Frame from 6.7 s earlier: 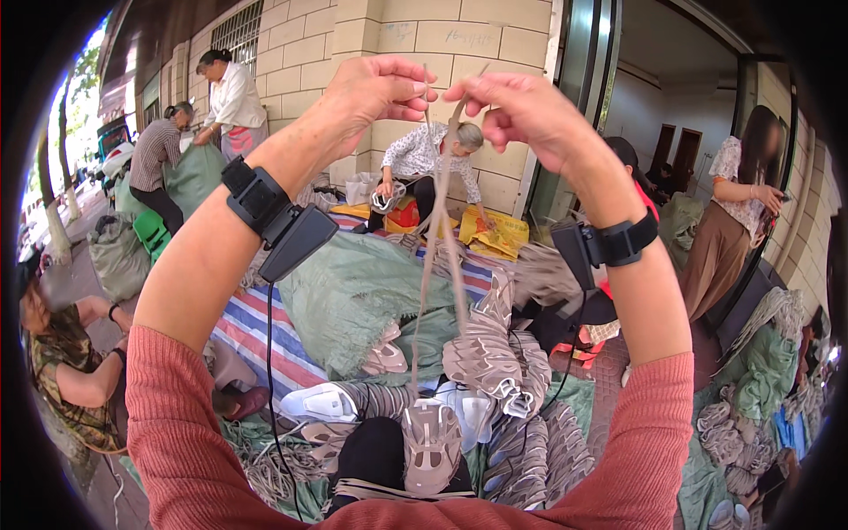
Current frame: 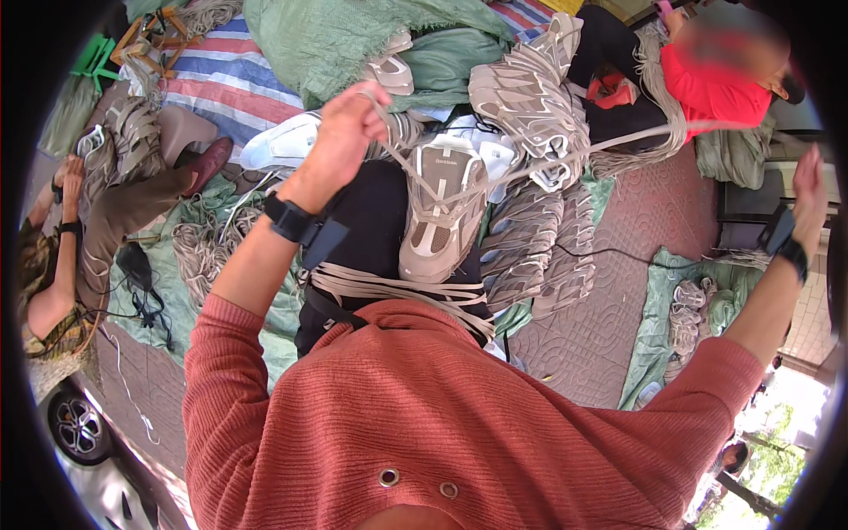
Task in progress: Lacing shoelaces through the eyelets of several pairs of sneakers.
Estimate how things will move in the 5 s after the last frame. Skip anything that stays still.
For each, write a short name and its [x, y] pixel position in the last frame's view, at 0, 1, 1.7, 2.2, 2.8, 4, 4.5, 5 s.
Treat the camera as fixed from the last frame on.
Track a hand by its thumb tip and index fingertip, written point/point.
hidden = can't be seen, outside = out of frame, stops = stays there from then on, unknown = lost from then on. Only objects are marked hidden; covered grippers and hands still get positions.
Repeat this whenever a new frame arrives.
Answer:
beige flat shoelace: [490, 183] [427, 210] [422, 213] [424, 215] [436, 224] [392, 192] [439, 212] [533, 200]
taupe and white sneaker upper: [443, 209] [452, 218] [450, 216] [449, 219] [453, 224] [419, 202] [442, 214] [444, 213]
left hand: [384, 91]/[397, 105] [392, 191]/[405, 191] [404, 235]/[407, 224] [409, 198]/[416, 198] [419, 217]/[418, 217] [385, 187]/[381, 192] [401, 218]/[403, 212] [428, 196]/[413, 197]

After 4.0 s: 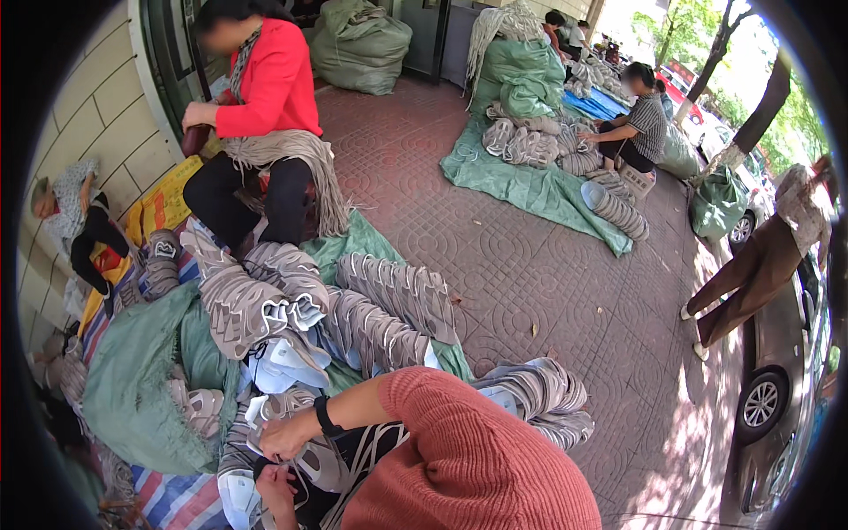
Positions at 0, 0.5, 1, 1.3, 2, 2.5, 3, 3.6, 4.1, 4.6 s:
beige flat shoelace: [289, 462] [296, 447] [300, 364] [328, 346] [298, 445] [295, 440] [301, 440] [301, 443] [298, 440] [307, 437]
left hand: [282, 467]/[286, 472] [301, 471]/[295, 470] [280, 452]/[281, 462] [292, 445]/[286, 448] [302, 463]/[290, 451] [302, 457]/[288, 453] [309, 458]/[301, 456] [291, 457]/[290, 454] [288, 458]/[276, 449] [320, 460]/[300, 456]
right hand: [286, 457]/[281, 460] [264, 413]/[259, 418] [327, 137]/[315, 141] [419, 82]/[418, 82] [300, 434]/[294, 425] [273, 420]/[277, 417] [294, 434]/[287, 425] [290, 435]/[294, 430] [286, 432]/[293, 427] [321, 422]/[312, 409]

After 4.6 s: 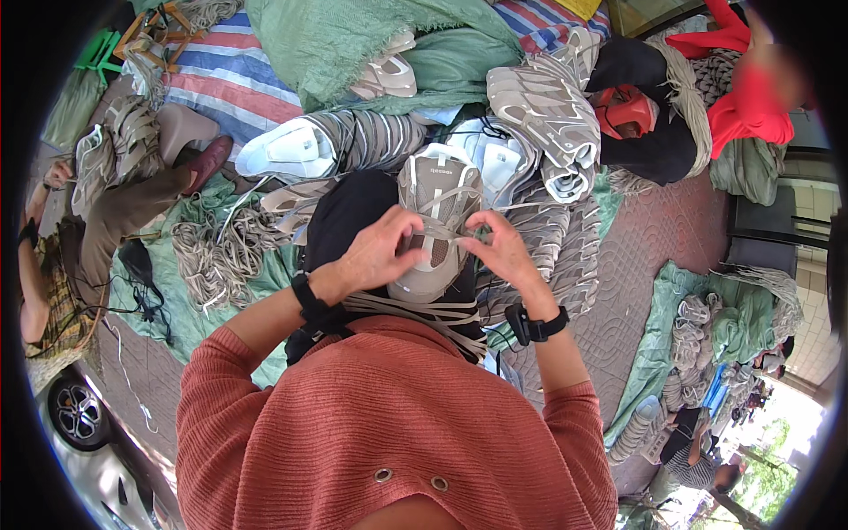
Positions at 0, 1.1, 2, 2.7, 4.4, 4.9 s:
beige flat shoelace: [441, 231] [444, 226] [357, 204] [446, 228] [339, 174] [423, 235]
left hand: [424, 258]/[417, 231] [425, 210]/[426, 200] [160, 211]/[167, 198] [436, 220]/[446, 214] [114, 75]/[131, 63] [409, 239]/[415, 226]
right hand: [462, 241]/[472, 226] [471, 238]/[469, 233] [465, 242]/[457, 238] [454, 237]/[456, 232] [458, 234]/[457, 226] [438, 273]/[439, 268]

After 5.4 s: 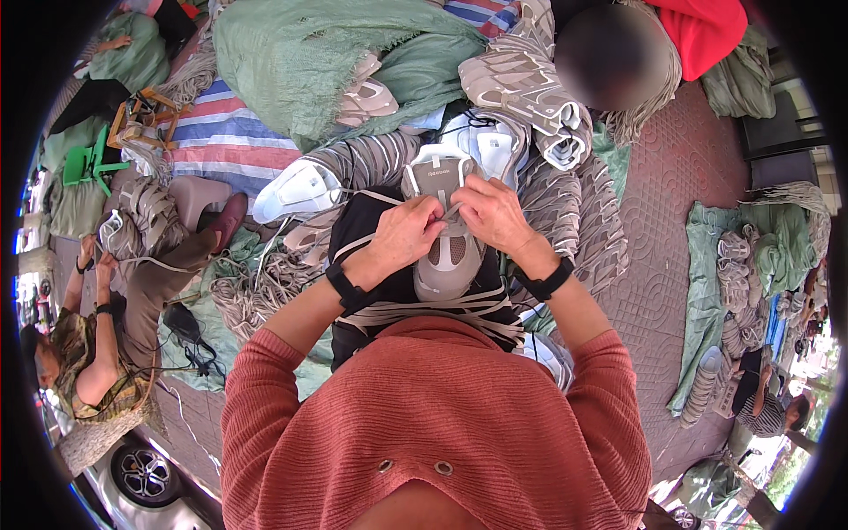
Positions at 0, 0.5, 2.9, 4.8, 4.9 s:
beige flat shoelace: [445, 216] [444, 217] [421, 227] stops
left hand: [440, 228]/[434, 216] [433, 224]/[434, 214] [444, 277]/[454, 258] unknown
right hand: [468, 204]/[464, 197] [462, 207]/[456, 200] [444, 231]/[447, 228] stops

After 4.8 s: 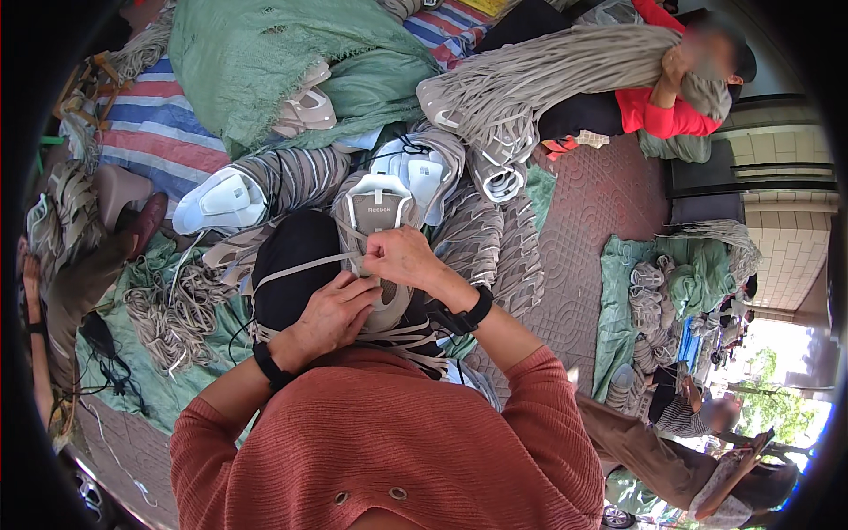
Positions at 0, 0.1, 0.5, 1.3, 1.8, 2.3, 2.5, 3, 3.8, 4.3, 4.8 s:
beige flat shoelace: [352, 256] [352, 256] [359, 255] [363, 257] [360, 257] [377, 260] [376, 260] [377, 252] [338, 227] [366, 254] [399, 237]
right hand: [370, 261]/[376, 262] [370, 261]/[377, 261] [377, 258]/[381, 252] [403, 257]/[401, 250] [385, 248]/[384, 246] [397, 253]/[398, 248] [397, 263]/[395, 256] [401, 249]/[403, 244] [336, 314]/[338, 312] [645, 250]/[643, 253] [626, 311]/[623, 306]

